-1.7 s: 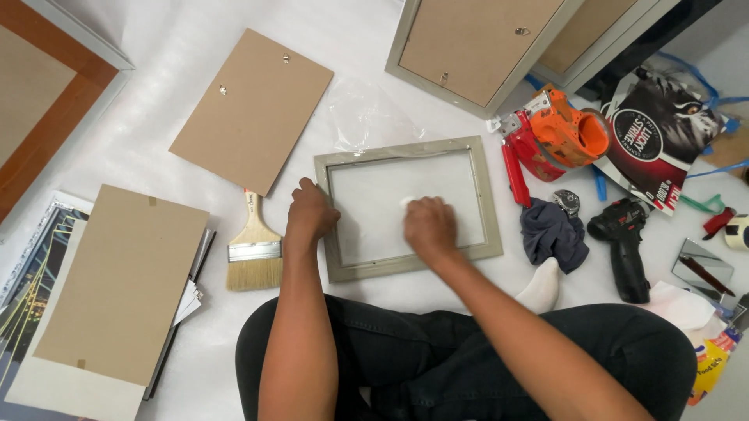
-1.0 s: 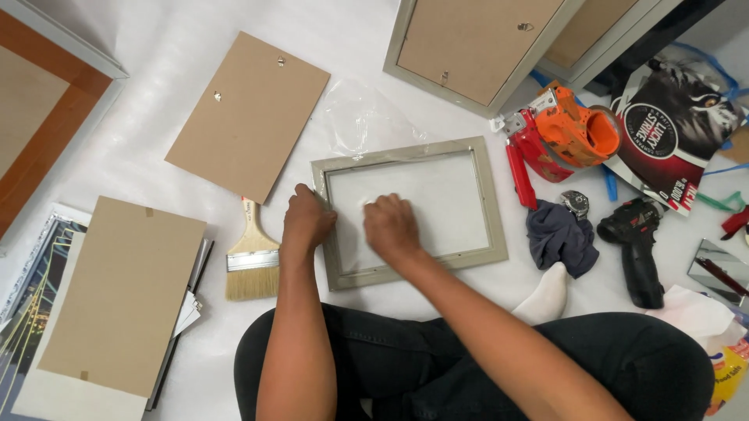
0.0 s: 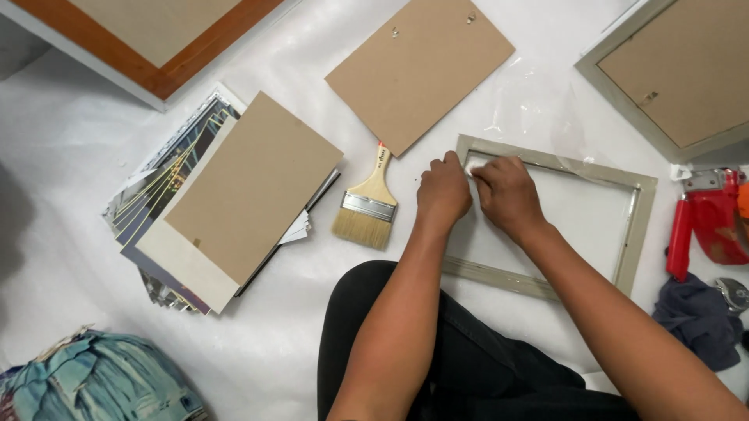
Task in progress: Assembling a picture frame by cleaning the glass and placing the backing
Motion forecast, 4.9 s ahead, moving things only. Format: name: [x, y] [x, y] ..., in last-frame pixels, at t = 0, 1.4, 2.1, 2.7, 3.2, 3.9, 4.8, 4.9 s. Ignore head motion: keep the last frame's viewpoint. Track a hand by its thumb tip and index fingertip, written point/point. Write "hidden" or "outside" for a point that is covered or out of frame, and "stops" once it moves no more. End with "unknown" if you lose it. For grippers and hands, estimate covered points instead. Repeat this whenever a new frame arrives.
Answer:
small folded white tissue: [474, 167] [508, 239] [582, 258] hidden hidden [566, 267] [571, 238] [566, 243]
left hand: [456, 190]/[451, 170] [459, 206]/[450, 178] [449, 208]/[442, 175] [571, 284]/[576, 277] [576, 277]/[583, 278] [558, 271]/[561, 270] [564, 242]/[563, 245] [569, 210]/[569, 211]
right hand: [480, 176]/[475, 177] [509, 254]/[511, 257] [582, 286]/[584, 263] [622, 274]/[613, 276] [682, 261]/[657, 247] [736, 262]/[714, 228] [691, 262]/[672, 232] [688, 259]/[670, 229]

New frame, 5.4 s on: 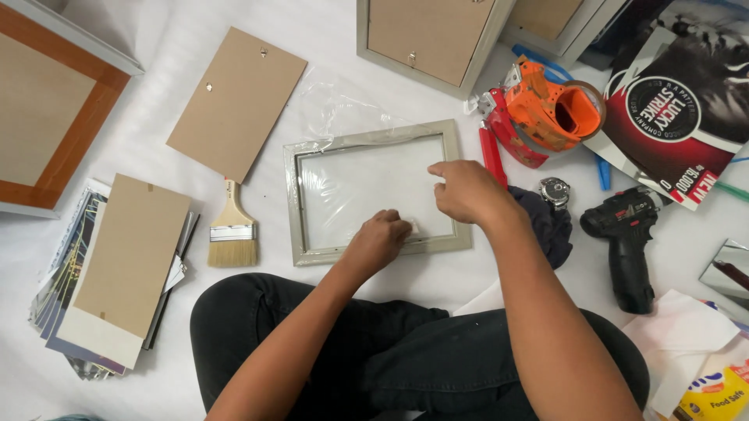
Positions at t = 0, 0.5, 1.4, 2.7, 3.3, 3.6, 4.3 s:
small folded white tissue: [411, 227] [398, 144] [386, 186] hidden hidden hidden hidden
left hand: [405, 234]/[404, 234] [391, 150]/[392, 152] [379, 188]/[378, 194] [323, 205]/[323, 210] [318, 224]/[319, 226] [339, 237]/[340, 237] [347, 215]/[345, 212]
right hand: [442, 189]/[436, 175] [442, 215]/[438, 203] [439, 215]/[439, 209] [427, 219]/[433, 216] [431, 214]/[435, 214] [430, 207]/[435, 210] [427, 170]/[437, 184]

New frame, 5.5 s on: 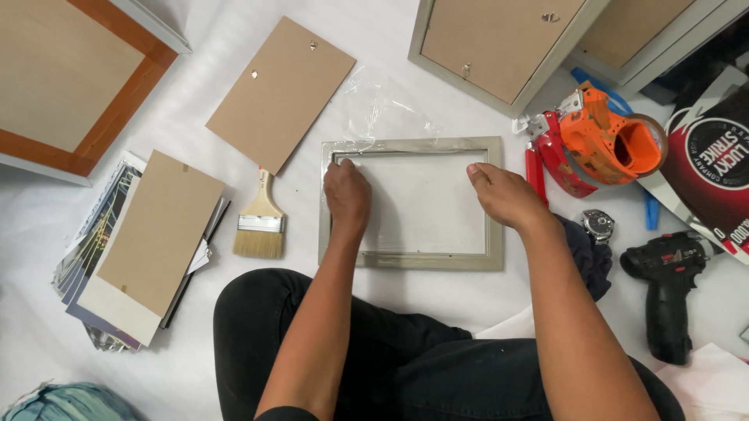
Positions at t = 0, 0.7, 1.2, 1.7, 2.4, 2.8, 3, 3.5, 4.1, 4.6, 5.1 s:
small folded white tissue: [341, 161] [482, 183] hidden hidden hidden hidden [384, 171] [422, 190] [426, 189] [430, 182] [429, 183]
left hand: [349, 175]/[355, 176] [474, 184]/[473, 187] [457, 238]/[456, 238] [370, 208]/[370, 207] [440, 169]/[439, 172] [353, 173]/[352, 174] [381, 163]/[383, 158] [414, 181]/[419, 181] [411, 180]/[422, 185] [411, 183]/[401, 162] [420, 186]/[419, 170]
right hand: [475, 165]/[481, 171] [508, 142]/[499, 141] [493, 147]/[486, 155] [491, 150]/[493, 150] [495, 147]/[498, 148] [495, 145]/[500, 146] [473, 163]/[471, 150] [429, 190]/[434, 180] [434, 186]/[438, 170] [443, 177]/[445, 182] [446, 177]/[444, 187]

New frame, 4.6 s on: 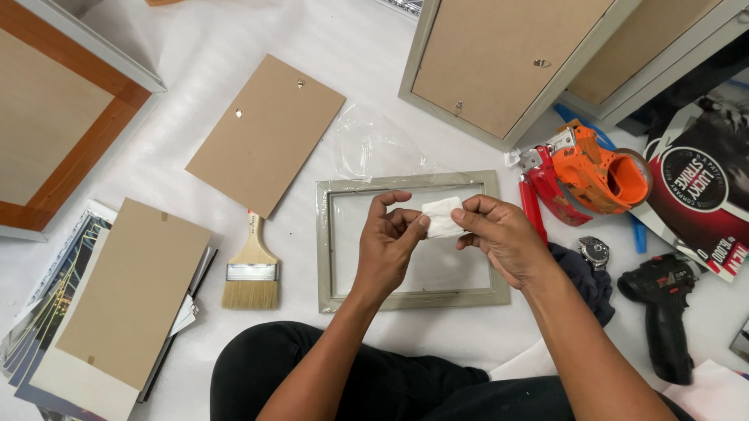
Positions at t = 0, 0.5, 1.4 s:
left hand: [425, 219]/[411, 198] [437, 223]/[435, 207] [439, 230]/[438, 224]
right hand: [454, 213]/[455, 216] [457, 212]/[453, 222] [446, 233]/[447, 226]

